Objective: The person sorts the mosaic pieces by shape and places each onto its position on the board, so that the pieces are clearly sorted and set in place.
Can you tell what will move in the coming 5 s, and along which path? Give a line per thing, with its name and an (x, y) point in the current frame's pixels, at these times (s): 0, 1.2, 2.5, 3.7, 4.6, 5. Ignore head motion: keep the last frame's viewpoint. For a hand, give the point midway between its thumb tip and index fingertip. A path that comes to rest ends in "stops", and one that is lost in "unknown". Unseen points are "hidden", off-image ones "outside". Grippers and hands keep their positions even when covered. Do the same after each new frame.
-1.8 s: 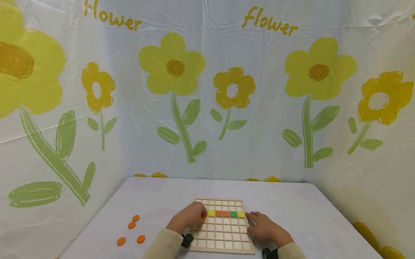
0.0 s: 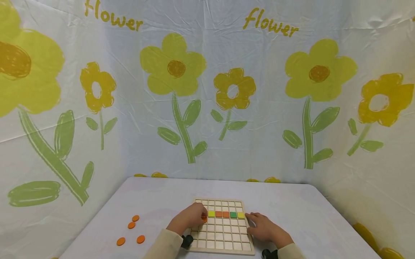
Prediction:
orange round mosaic piece: (141, 239) (141, 239) (141, 239) (142, 238) (153, 230) (164, 226)
left hand: (207, 222) (186, 224) (156, 236) (141, 243) (155, 234) (165, 229)

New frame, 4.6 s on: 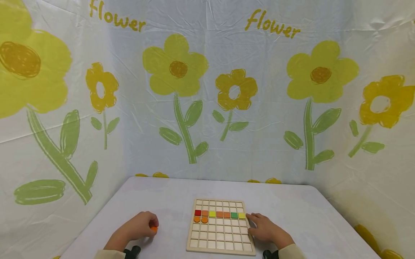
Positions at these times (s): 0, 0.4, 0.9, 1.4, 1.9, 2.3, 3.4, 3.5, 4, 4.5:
orange round mosaic piece: (154, 229) (165, 225) (179, 220) (191, 219) (201, 219) (207, 219) (214, 220) stops
left hand: (156, 233) (166, 229) (181, 224) (193, 222) (203, 222) (210, 223) (216, 222) (216, 223) (216, 223) (213, 219)

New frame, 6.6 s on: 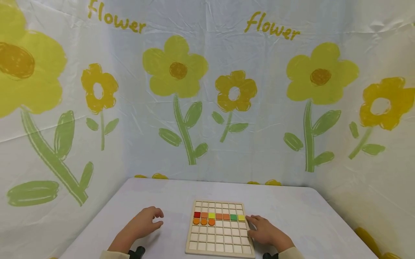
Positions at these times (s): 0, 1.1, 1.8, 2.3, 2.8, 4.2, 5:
orange round mosaic piece: hidden hidden hidden (121, 242) (124, 241) (150, 228) (164, 225)
left hand: (162, 223) (134, 238) (124, 245) (123, 243) (121, 245) (152, 231) (167, 229)

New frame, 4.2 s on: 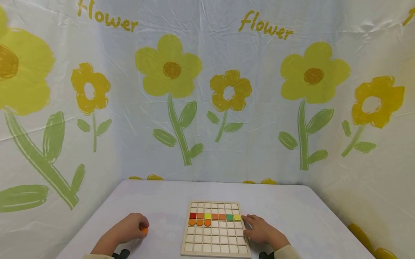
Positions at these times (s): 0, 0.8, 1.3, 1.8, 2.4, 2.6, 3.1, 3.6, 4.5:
orange round mosaic piece: (145, 231) (159, 227) (174, 224) (186, 224) (199, 224) (202, 225) (211, 226) (217, 227) (216, 223)
left hand: (147, 234) (162, 231) (176, 229) (188, 228) (202, 229) (205, 229) (214, 229) (220, 232) (219, 226)

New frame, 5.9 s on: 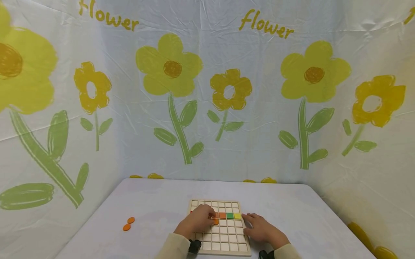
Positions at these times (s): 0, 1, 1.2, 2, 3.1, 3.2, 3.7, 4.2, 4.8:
left hand: (217, 222) (200, 218) (196, 218) (174, 216) (148, 220) (147, 221) (137, 228) (131, 230) (129, 231)

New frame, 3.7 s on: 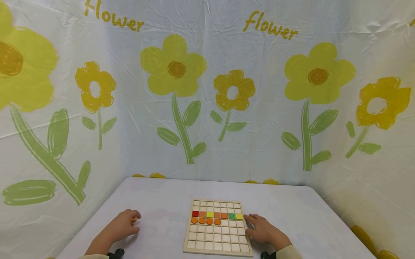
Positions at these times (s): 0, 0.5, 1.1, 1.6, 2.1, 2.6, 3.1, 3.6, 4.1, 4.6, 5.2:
orange round mosaic piece: hidden (131, 225) (131, 225) (134, 223) (149, 217) (165, 216) (177, 216) (188, 216) (199, 218) (209, 220) (217, 220)
left hand: (139, 226) (133, 228) (132, 229) (136, 227) (151, 221) (166, 220) (179, 219) (190, 219) (202, 220) (212, 222) (220, 223)

